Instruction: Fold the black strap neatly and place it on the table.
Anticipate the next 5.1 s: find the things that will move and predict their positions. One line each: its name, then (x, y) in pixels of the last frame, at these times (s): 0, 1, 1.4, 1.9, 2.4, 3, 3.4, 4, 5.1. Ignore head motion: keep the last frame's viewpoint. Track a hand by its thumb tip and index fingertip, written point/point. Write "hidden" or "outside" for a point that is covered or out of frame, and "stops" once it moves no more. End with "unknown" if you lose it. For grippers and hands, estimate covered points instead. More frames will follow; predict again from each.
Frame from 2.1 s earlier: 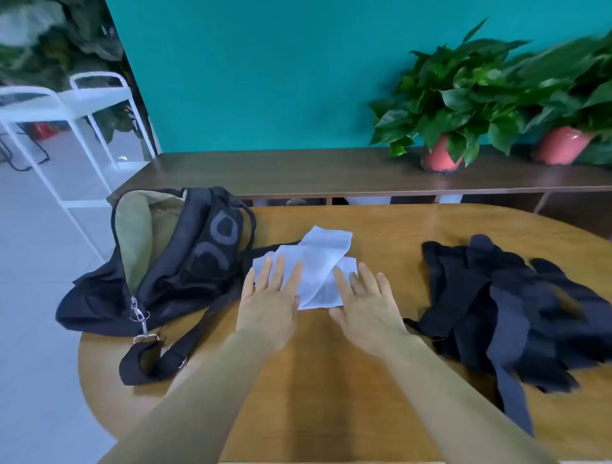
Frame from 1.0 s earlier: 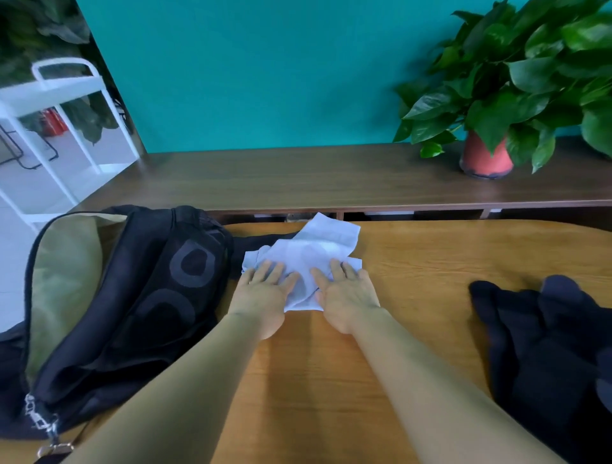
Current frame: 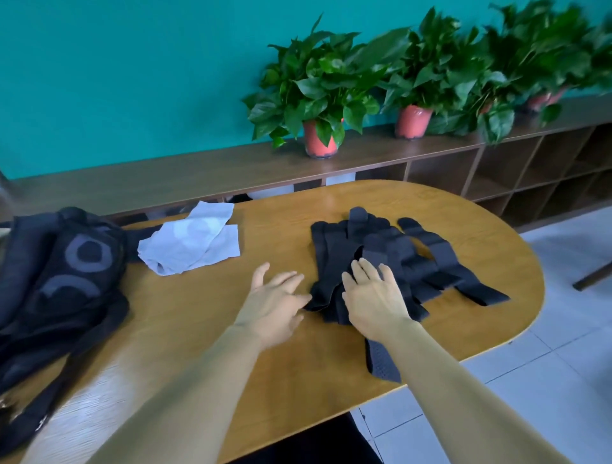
black strap: (335, 268) (273, 295) (265, 308) (233, 346) (229, 347) (237, 342) (233, 344) (236, 325) (240, 323)
left hand: (303, 306)/(314, 288) (206, 366)/(220, 359) (229, 343)/(254, 321) (219, 428)/(224, 405) (224, 423)/(226, 396) (236, 404)/(235, 388) (235, 438)/(224, 382) (223, 364)/(220, 366) (229, 374)/(236, 357)
right hand: (345, 290)/(345, 266) (320, 297)/(322, 272) (263, 314)/(270, 283) (223, 352)/(222, 318) (222, 352)/(213, 324) (223, 326)/(217, 302) (263, 403)/(237, 362) (250, 373)/(244, 335) (260, 369)/(249, 356)

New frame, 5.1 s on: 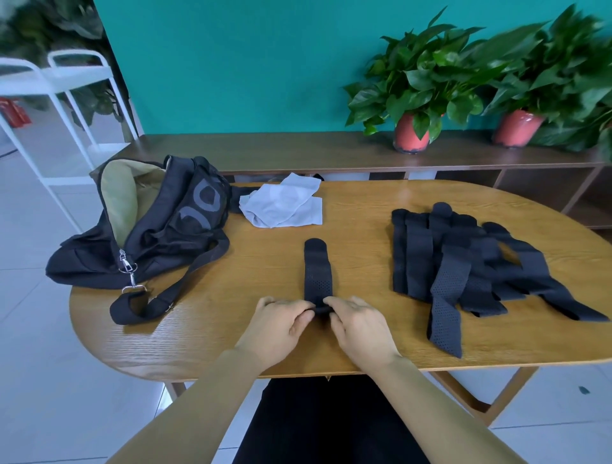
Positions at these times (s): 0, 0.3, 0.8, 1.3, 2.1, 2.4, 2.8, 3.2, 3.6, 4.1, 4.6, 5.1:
black strap: (318, 277) (316, 275) (310, 270) (310, 267) (310, 276) (303, 272) (301, 272) (306, 269) (306, 271) (308, 282) stops
left hand: (313, 310)/(318, 300) (308, 304)/(304, 278) (305, 290)/(300, 291) (303, 295)/(312, 273) (300, 296)/(302, 290) (295, 284)/(293, 298) (295, 285)/(290, 296) (306, 299)/(307, 273) (296, 291)/(308, 277) (296, 291)/(298, 284) (292, 281)/(289, 294) (294, 279)/(292, 291)
right hand: (336, 315)/(328, 303) (325, 312)/(332, 284) (318, 299)/(330, 276) (320, 297)/(322, 297) (320, 304)/(325, 286) (313, 293)/(321, 284) (312, 294)/(321, 293) (322, 294)/(318, 290) (322, 307)/(315, 287) (316, 293)/(323, 279) (316, 299)/(320, 295) (321, 301)/(319, 282)

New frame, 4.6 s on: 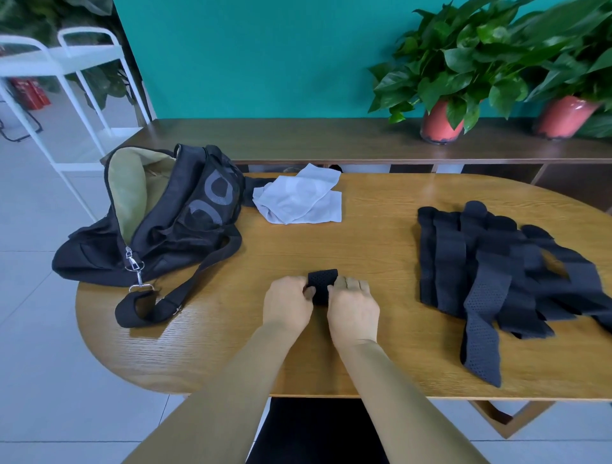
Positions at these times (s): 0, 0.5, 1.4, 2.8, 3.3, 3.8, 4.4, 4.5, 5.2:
black strap: (322, 285) (321, 285) (264, 287) (203, 299) stops
black strap: (486, 297) (486, 297) (486, 297) (486, 297) (485, 300) (461, 304) (359, 306) (359, 307) (325, 302)
left hand: (308, 286)/(305, 301) (311, 284)/(308, 297) (244, 320)/(265, 293) (386, 290)/(394, 264) (430, 319)/(477, 315) (404, 311)/(452, 316) (304, 333)/(344, 319) (301, 325)/(338, 307) (345, 342)/(337, 289)
right hand: (334, 306)/(338, 303) (339, 309)/(337, 288) (280, 298)/(265, 282) (424, 287)/(413, 251) (511, 322)/(519, 290) (509, 315)/(511, 284) (447, 304)/(444, 270) (441, 300)/(437, 265) (423, 299)/(413, 275)

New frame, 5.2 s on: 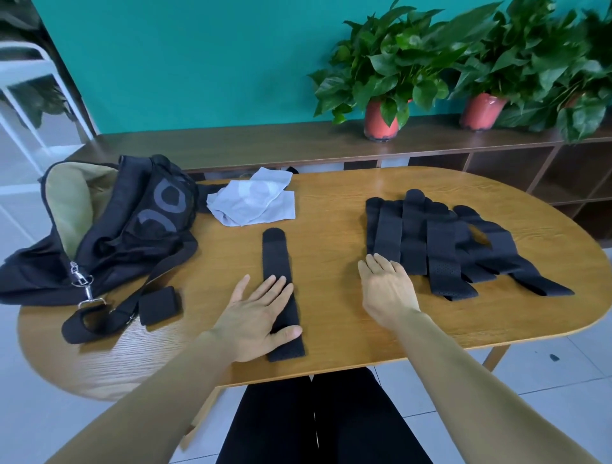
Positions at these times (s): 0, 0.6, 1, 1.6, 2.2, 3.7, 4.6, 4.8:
black strap: (280, 292) (279, 294) (281, 290) (277, 291) (276, 274) (275, 281) (276, 270) (277, 269)
left hand: (300, 325)/(291, 278) (280, 337)/(277, 316) (281, 334)/(277, 313) (283, 366)/(280, 316) (271, 297)/(268, 274) (266, 315)/(277, 307) (268, 290)/(260, 261) (269, 295)/(274, 278)
right hand: (369, 277)/(360, 257) (287, 306)/(273, 287) (282, 271)/(268, 252) (301, 331)/(284, 297) (285, 301)/(286, 270) (295, 325)/(284, 309) (292, 307)/(288, 291) (294, 303)/(289, 299)

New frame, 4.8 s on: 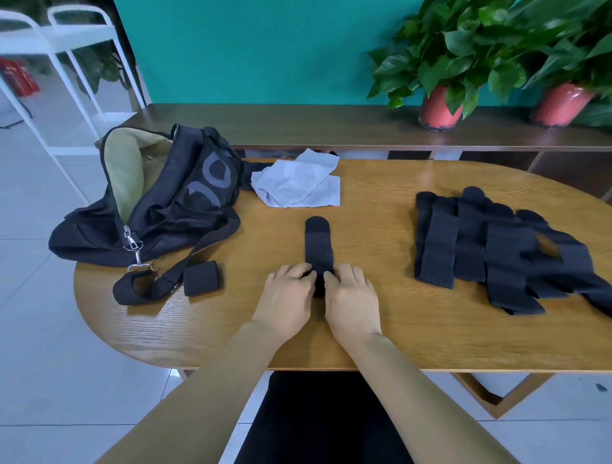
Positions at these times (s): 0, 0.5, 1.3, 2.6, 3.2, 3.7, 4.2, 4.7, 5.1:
black strap: (319, 256) (324, 270) (323, 267) (332, 277) (330, 271) (332, 271) (303, 272) (237, 269) (237, 270)
left hand: (311, 283)/(317, 266) (311, 298)/(320, 290) (311, 274)/(305, 291) (315, 286)/(324, 274) (321, 267)/(317, 278) (318, 269)/(322, 247) (281, 279)/(295, 255) (226, 278)/(237, 265) (243, 296)/(254, 273)
right hand: (335, 294)/(331, 289) (341, 300)/(332, 279) (334, 276)/(340, 283) (341, 296)/(337, 268) (337, 284)/(344, 277) (340, 304)/(340, 295) (316, 284)/(308, 269) (254, 278)/(243, 258) (284, 272)/(270, 241)

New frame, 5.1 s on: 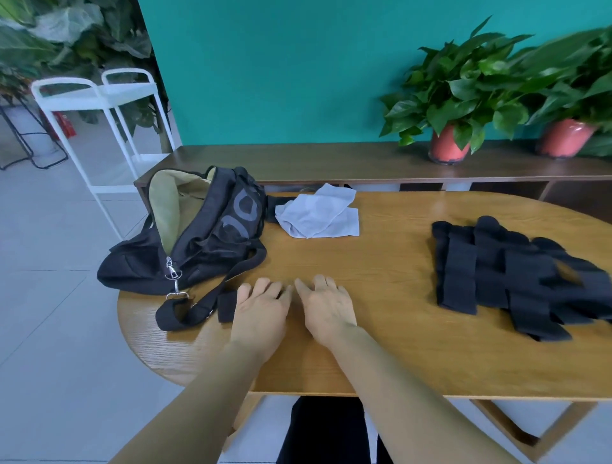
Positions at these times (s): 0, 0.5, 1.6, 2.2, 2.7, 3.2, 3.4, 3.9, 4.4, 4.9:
black strap: (460, 269) (460, 269) (397, 290) (393, 294) (389, 294) (384, 297) (387, 295) (380, 286) stops
left hand: (274, 322)/(284, 300) (443, 299)/(446, 278) (404, 342)/(387, 337) (385, 342)/(395, 342) (383, 343)/(393, 343) (382, 340)/(389, 336) (378, 352)/(388, 318) (376, 313)/(375, 290) (372, 306)/(367, 313) (378, 317)/(387, 299)
right hand: (313, 299)/(298, 269) (473, 306)/(469, 283) (454, 303)/(445, 286) (404, 327)/(391, 320) (408, 287)/(386, 263) (410, 284)/(390, 257) (413, 314)/(395, 289) (401, 314)/(399, 295) (394, 308)/(403, 290) (389, 319)/(395, 303)

